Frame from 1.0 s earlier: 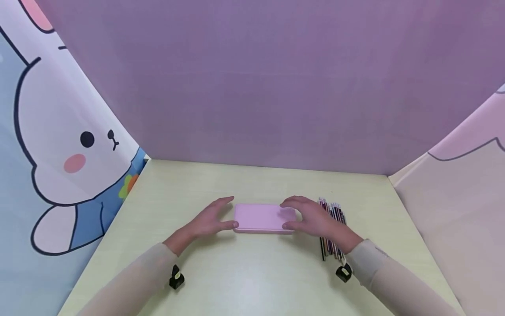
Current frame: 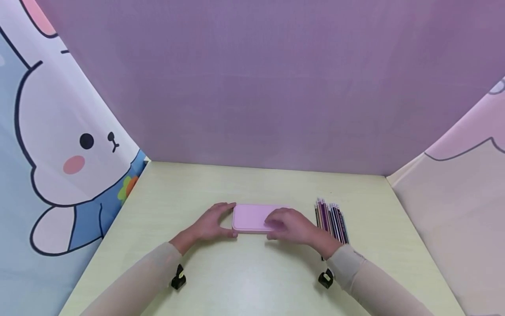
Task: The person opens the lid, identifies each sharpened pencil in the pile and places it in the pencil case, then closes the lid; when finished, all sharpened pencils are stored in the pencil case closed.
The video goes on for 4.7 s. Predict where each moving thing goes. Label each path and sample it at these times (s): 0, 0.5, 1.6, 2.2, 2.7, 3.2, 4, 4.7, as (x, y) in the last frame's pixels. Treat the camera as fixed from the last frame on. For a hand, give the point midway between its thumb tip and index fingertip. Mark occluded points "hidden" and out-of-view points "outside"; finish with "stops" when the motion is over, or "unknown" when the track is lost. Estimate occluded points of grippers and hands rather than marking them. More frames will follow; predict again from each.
right hand: (265, 231) (264, 232) (263, 224) (263, 220) (264, 220) (262, 220) (274, 218) (287, 212)

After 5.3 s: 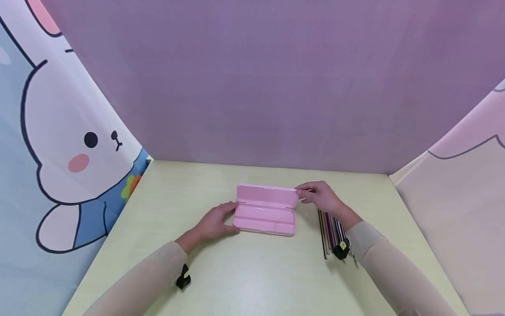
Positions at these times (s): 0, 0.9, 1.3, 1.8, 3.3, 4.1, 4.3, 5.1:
right hand: (294, 192) (296, 183) (295, 184) (299, 182) (347, 227) (350, 230) stops

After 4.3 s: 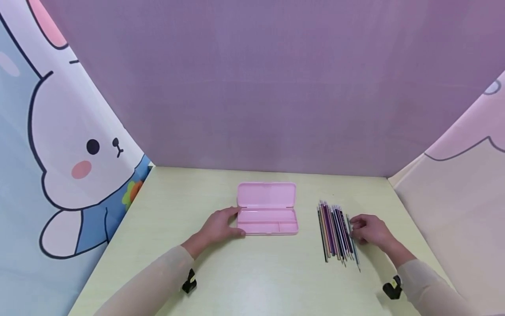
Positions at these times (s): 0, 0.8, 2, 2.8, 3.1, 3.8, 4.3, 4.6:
light blue pencil: (353, 243) (357, 242) (286, 202) (268, 211) (267, 219) (267, 222) stops
right hand: (351, 230) (351, 228) (276, 196) (260, 209) (258, 216) (258, 221) (258, 220) (267, 214)

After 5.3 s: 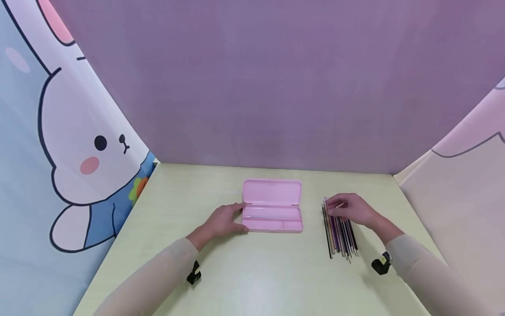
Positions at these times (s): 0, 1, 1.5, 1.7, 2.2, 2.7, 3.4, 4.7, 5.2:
black pencil with white end: hidden (352, 231) (352, 231) (355, 232) (355, 230) (355, 223) (318, 201) (270, 216) (269, 221)
right hand: (327, 208) (348, 218) (349, 219) (349, 219) (351, 220) (350, 211) (309, 193) (262, 214) (262, 219)

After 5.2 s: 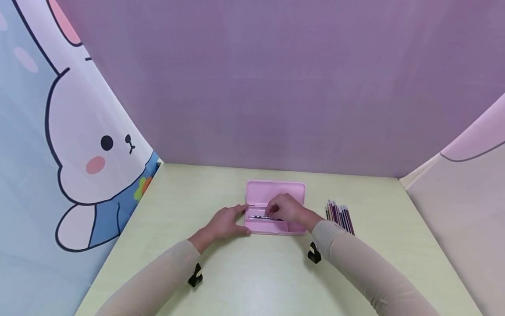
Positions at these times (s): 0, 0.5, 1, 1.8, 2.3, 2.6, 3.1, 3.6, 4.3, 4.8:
reddish-brown pencil: hidden hidden hidden (355, 233) (355, 233) (355, 233) (358, 233) (359, 232) (345, 217) (301, 209)
right hand: (266, 217) (267, 215) (287, 204) (347, 214) (351, 222) (351, 224) (352, 224) (354, 221) (338, 209) (295, 205)

